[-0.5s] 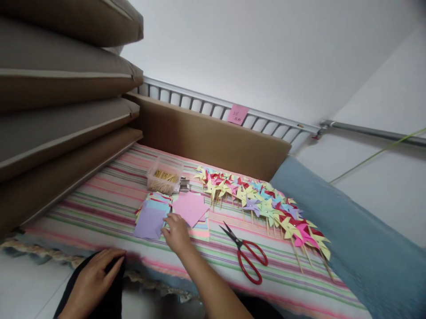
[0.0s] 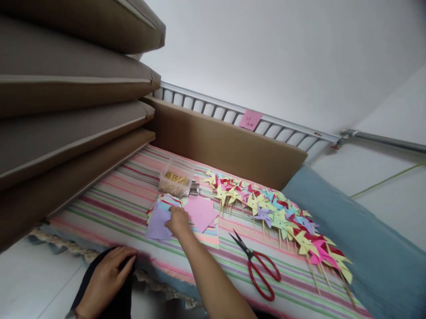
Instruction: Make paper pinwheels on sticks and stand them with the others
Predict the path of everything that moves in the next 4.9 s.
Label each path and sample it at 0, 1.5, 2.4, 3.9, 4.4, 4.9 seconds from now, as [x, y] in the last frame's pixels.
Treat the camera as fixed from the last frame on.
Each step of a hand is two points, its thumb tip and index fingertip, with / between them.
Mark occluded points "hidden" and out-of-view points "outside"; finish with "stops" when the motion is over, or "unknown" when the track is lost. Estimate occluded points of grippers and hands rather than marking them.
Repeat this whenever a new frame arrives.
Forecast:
purple paper square: [160, 223] [177, 261] [172, 273] [182, 288] [184, 289] [175, 288]
red-handled scissors: [255, 261] [251, 267] outside outside outside outside
left hand: [136, 259]/[139, 253] [182, 261]/[180, 253] [178, 272]/[178, 264] [183, 288]/[185, 282] [186, 289]/[188, 284] [178, 287]/[179, 283]
right hand: [167, 224]/[169, 210] [256, 273]/[254, 257] outside outside outside outside

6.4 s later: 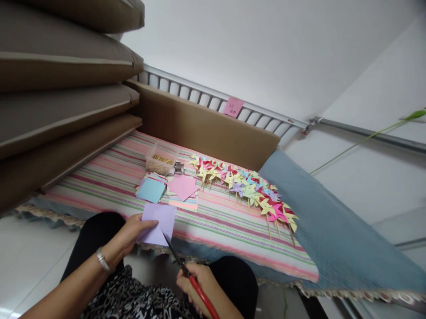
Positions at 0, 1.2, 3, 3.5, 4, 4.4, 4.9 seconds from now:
purple paper square: [157, 223] [161, 226] [151, 225] [155, 229] [154, 229] [149, 225] [163, 248]
red-handled scissors: hidden [187, 276] hidden [185, 273] [185, 272] [185, 278] [192, 240]
left hand: [160, 222]/[160, 219] [164, 225]/[164, 222] [155, 222]/[155, 221] [158, 226]/[159, 224] [158, 227]/[160, 222] [153, 223]/[153, 222] [166, 245]/[170, 240]

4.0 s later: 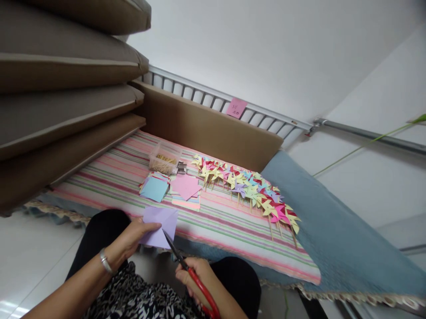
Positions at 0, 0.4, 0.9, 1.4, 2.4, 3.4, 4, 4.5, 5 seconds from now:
purple paper square: [159, 227] [154, 222] [168, 245] [173, 230] [159, 224] [161, 227] [166, 241] [172, 228] [160, 223]
red-handled scissors: [188, 269] [188, 275] [196, 238] [195, 231] [191, 270] [190, 269] [207, 245] [197, 228] [192, 244]
left hand: [163, 224]/[164, 220] [158, 221]/[158, 220] [170, 242]/[174, 238] [171, 227]/[174, 226] [162, 223]/[162, 222] [165, 224]/[165, 223] [167, 238]/[170, 235] [166, 223]/[168, 223] [164, 222]/[165, 219]
right hand: [175, 273]/[175, 280] [189, 283]/[183, 285] [185, 242]/[185, 225] [185, 231]/[188, 219] [178, 275]/[178, 278] [176, 274]/[177, 279] [195, 250]/[193, 232] [187, 229]/[189, 216] [179, 245]/[181, 234]

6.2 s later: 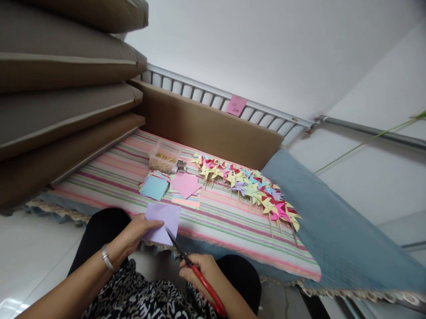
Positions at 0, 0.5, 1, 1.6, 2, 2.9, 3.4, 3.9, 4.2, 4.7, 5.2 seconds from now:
purple paper square: [162, 223] [164, 223] [158, 225] [168, 228] [163, 219] [163, 222] [164, 221] [164, 221] [164, 222] [158, 208] [166, 199]
red-handled scissors: [192, 267] [192, 268] [209, 262] [192, 229] [190, 237] [193, 255] [195, 267] [195, 268] [196, 267] [221, 235] [223, 208]
left hand: [165, 222]/[165, 221] [166, 223]/[166, 222] [160, 225]/[161, 224] [164, 221]/[169, 221] [166, 218]/[167, 216] [166, 220]/[166, 218] [167, 220]/[168, 218] [167, 220]/[168, 218] [168, 221]/[168, 219] [159, 207]/[160, 206] [162, 201]/[165, 198]
right hand: [180, 272]/[178, 271] [181, 274]/[179, 273] [200, 266]/[197, 253] [180, 228]/[183, 218] [177, 235]/[181, 224] unknown

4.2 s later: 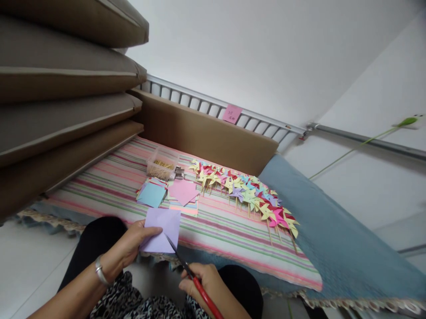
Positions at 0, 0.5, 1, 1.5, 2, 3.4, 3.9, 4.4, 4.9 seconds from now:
purple paper square: [161, 230] [155, 216] [163, 206] [174, 213] [165, 215] [169, 223] [167, 222] [166, 225] [170, 233]
red-handled scissors: [193, 278] [219, 243] [221, 215] [220, 219] stops
left hand: [165, 229]/[165, 227] [156, 215]/[157, 213] [160, 208]/[162, 206] [175, 212]/[175, 209] [167, 215]/[165, 208] [172, 223]/[173, 221] [171, 226]/[172, 223] [167, 227]/[167, 221] [169, 232]/[171, 226]
right hand: [182, 285]/[181, 286] [221, 247]/[215, 234] [212, 216]/[209, 212] [179, 219]/[176, 218] [180, 240]/[169, 227] [177, 227]/[175, 229] [174, 228]/[172, 229] [178, 224]/[182, 211] [171, 233]/[172, 218]

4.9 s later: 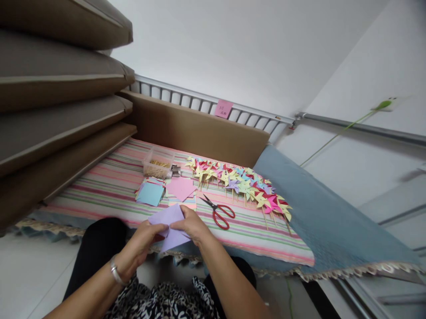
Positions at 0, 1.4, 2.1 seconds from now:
right hand: [171, 226]/[171, 212] [177, 236]/[173, 235] [174, 228]/[172, 233]

